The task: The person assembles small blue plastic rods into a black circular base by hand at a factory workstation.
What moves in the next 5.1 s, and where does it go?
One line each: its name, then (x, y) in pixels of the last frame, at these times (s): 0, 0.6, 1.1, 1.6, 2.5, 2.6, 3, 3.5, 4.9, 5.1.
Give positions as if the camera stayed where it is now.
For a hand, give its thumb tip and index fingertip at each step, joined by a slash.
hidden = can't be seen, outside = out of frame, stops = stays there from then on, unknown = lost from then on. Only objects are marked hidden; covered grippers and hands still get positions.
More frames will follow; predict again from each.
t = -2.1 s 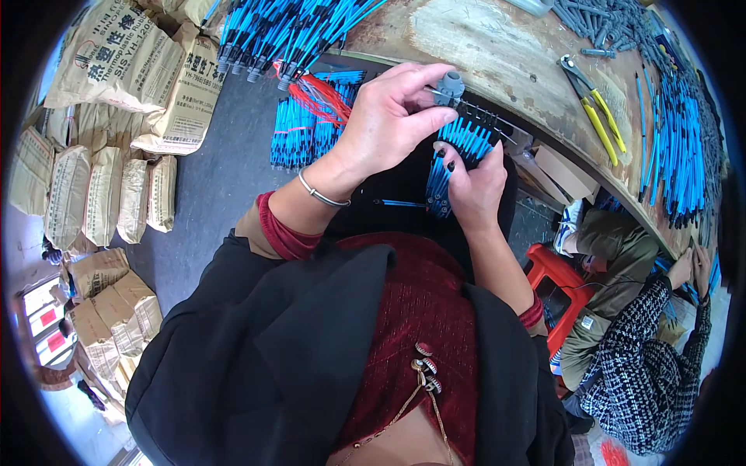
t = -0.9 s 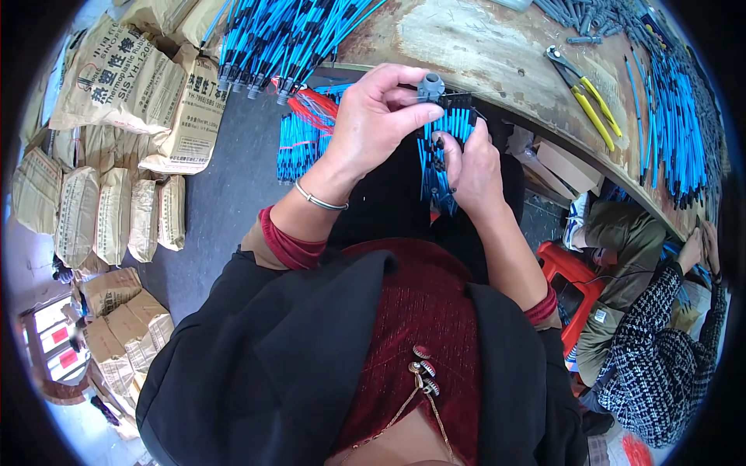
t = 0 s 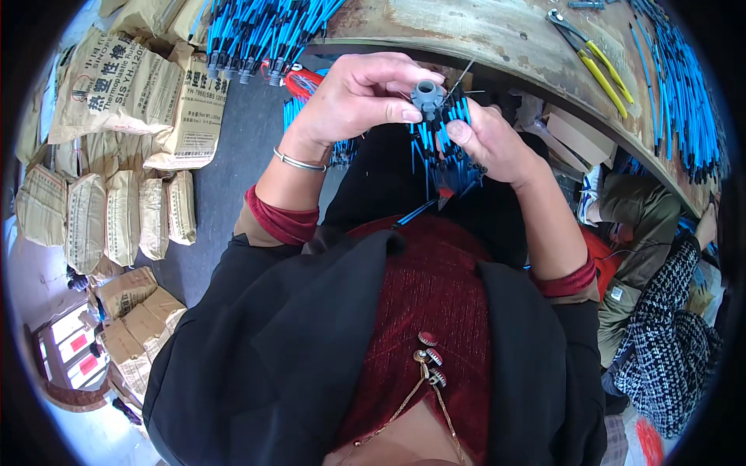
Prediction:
bundle of blue rods with black joints: (441, 146) (460, 149) (443, 139) (428, 146) (422, 147) (421, 144) (423, 146) (435, 156) (413, 159) (413, 160)
short grey notched plastic hub: (428, 97) (465, 83) (438, 65) (404, 85) (400, 81) (401, 75) (398, 75) (412, 87) (383, 103) (374, 100)
left hand: (416, 115)/(438, 78) (457, 103)/(474, 70) (441, 88)/(431, 59) (415, 105)/(404, 72) (407, 101)/(408, 71) (409, 98)/(408, 72) (420, 89)/(413, 73) (429, 100)/(429, 78) (418, 126)/(415, 96) (414, 106)/(410, 93)
right hand: (445, 120)/(443, 117) (468, 119)/(452, 114) (445, 106)/(452, 100) (429, 121)/(443, 116) (421, 122)/(436, 112) (421, 116)/(441, 109) (418, 116)/(441, 107) (434, 124)/(445, 120) (420, 127)/(417, 115) (413, 126)/(409, 112)

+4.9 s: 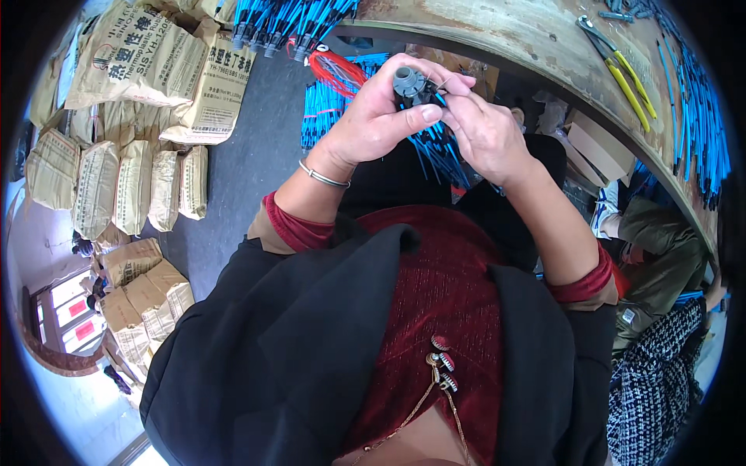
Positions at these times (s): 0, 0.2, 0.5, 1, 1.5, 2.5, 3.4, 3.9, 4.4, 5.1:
bundle of blue rods with black joints: (435, 144) (434, 146) (438, 146) (435, 152) (443, 156) (449, 151) (454, 165) (469, 185) (459, 180) (455, 165)
short grey notched plastic hub: (409, 84) (400, 81) (396, 89) (398, 95) (414, 94) (452, 86) (472, 93) (511, 138) (495, 141) (477, 109)
yellow-handled cutting pliers: (618, 68) (618, 68) (618, 68) (618, 68) (618, 68) (667, 105) (556, 132) (556, 226) (544, 228) (557, 173)
left hand: (443, 110)/(442, 80) (440, 91)/(437, 77) (430, 95)/(435, 89) (429, 109)/(435, 97) (447, 109)/(451, 97) (487, 111)/(487, 93) (510, 145)/(494, 106) (516, 197)/(542, 151) (500, 198)/(531, 158) (503, 164)/(529, 123)
right hand: (444, 114)/(441, 101) (437, 113)/(434, 98) (450, 113)/(454, 100) (446, 119)/(448, 113) (458, 118)/(451, 113) (644, 84)/(640, 65) (569, 152)/(566, 117) (562, 276)/(532, 226) (566, 272)/(544, 213) (582, 247)/(563, 200)

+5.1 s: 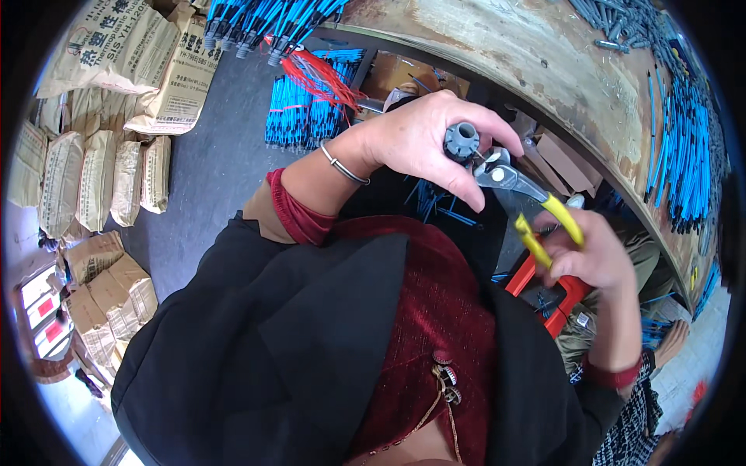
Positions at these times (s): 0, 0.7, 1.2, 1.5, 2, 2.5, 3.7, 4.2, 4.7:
bundle of blue rods with black joints: (431, 196) (436, 200) (431, 203) (433, 205) (431, 200) (437, 194) (436, 205) (419, 208) (428, 211)
short grey notched plastic hub: (460, 140) (477, 143) (467, 145) (473, 148) (476, 138) (464, 132) (461, 141) (460, 153) (454, 160)
yellow-handled cutting pliers: (530, 204) (534, 202) (524, 232) (527, 208) (537, 203) (533, 204) (542, 190) (519, 222) (521, 219)
left hand: (480, 199)/(513, 159) (496, 193)/(506, 160) (482, 204)/(497, 173) (495, 192)/(503, 164) (500, 188)/(504, 159) (483, 185)/(494, 155) (483, 195)/(492, 145) (473, 206)/(488, 164) (465, 218)/(482, 178)
right hand: (548, 279)/(533, 230) (557, 246)/(549, 182) (542, 285)/(525, 222) (537, 234)/(541, 192) (543, 252)/(549, 261) (533, 244)/(531, 240) (557, 189)/(539, 172) (538, 248)/(522, 194) (526, 254)/(542, 184)

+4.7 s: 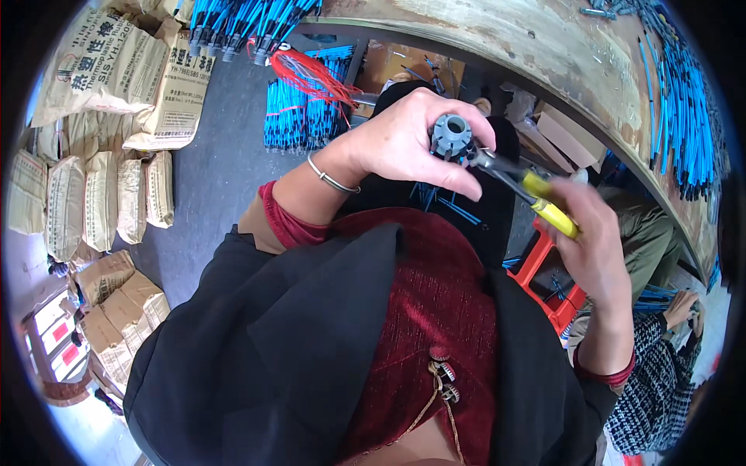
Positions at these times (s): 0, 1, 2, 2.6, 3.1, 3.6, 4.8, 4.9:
bundle of blue rods with black joints: (429, 190) (435, 194) (435, 164) (361, 114) (547, 172) (461, 187) (442, 200) (439, 195)
short grey notched plastic hub: (451, 135) (473, 139) (436, 93) (176, 67) hidden hidden hidden hidden
yellow-handled cutting pliers: (527, 190) (526, 196) (510, 167) (591, 74) stops
left hand: (468, 194)/(482, 150) (492, 193)/(494, 156) (480, 137)/(479, 105) (208, 51)/(256, 7) (393, 46)/(437, 56) (394, 156)/(423, 123) (435, 211)/(441, 188) (438, 208)/(444, 186)
right hand: (536, 229)/(545, 153) (540, 236)/(542, 164) (526, 211)/(526, 162) (586, 140)/(596, 116) (562, 269)/(636, 184) (453, 210)/(473, 180) (431, 216)/(438, 185) (431, 214)/(440, 186)

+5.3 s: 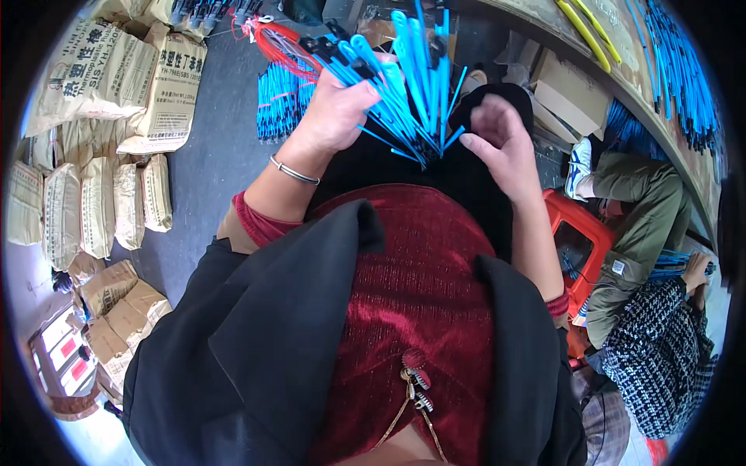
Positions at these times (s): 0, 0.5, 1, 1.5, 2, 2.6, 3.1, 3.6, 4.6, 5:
bundle of blue rods with black joints: (402, 93) (400, 89) (438, 58) (427, 130) (426, 91) (437, 102) (442, 109) (448, 108) (466, 83) (469, 89)
left hand: (385, 80)/(397, 64) (378, 46)/(390, 41) (438, 39)/(444, 27) (430, 158)/(432, 136) (435, 98)/(429, 82) (436, 111)/(444, 99) (443, 107)/(455, 99) (454, 89)/(455, 93) unknown
right hand: (464, 135)/(474, 109) (491, 171)/(495, 164) (496, 194)/(575, 119) (430, 166)/(451, 76) (434, 113)/(433, 80) (437, 135)/(429, 104) (440, 134)/(440, 103) (439, 125)/(456, 118) (462, 96)/(464, 70) (458, 103)/(471, 86)

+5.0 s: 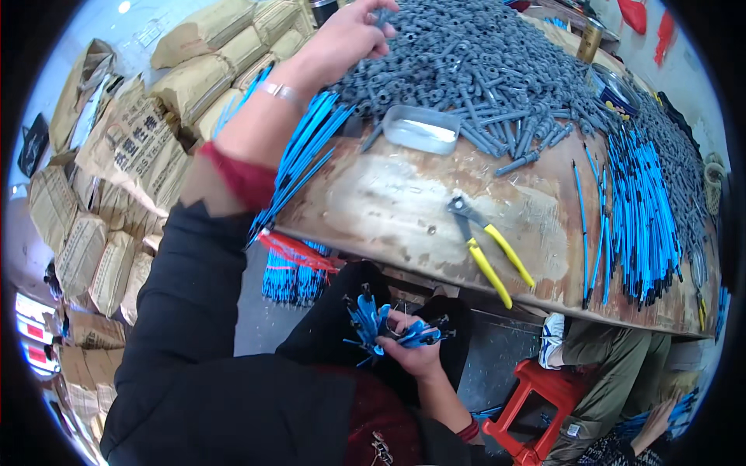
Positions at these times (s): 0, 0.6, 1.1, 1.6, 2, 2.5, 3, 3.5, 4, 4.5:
bundle of blue rods with black joints: (387, 330) (332, 363) (343, 361) (349, 354) (350, 347) (354, 340) (353, 348) (360, 354) (356, 375) (369, 372)
grey plastic tube with notched head: (379, 17) (335, 329) (336, 355) (349, 345) (356, 339) (360, 332) (357, 344) (362, 347) (365, 365) (377, 356)
left hand: (386, 40)/(393, 14) (323, 336)/(339, 314) (326, 350)/(352, 328) (336, 344)/(358, 331) (329, 344)/(357, 330) (326, 358)/(357, 331) (328, 364)/(347, 340) (348, 357)/(353, 341) (353, 373)/(363, 358) (364, 364)/(375, 347)
right hand: (377, 341)/(389, 327) (342, 373)/(352, 362) (346, 369)/(355, 353) (346, 362)/(362, 340) (347, 357)/(368, 334) (354, 347)/(373, 328) (353, 355)/(372, 326) (356, 361)/(372, 345) (371, 370)/(378, 367) (373, 370)/(384, 360)

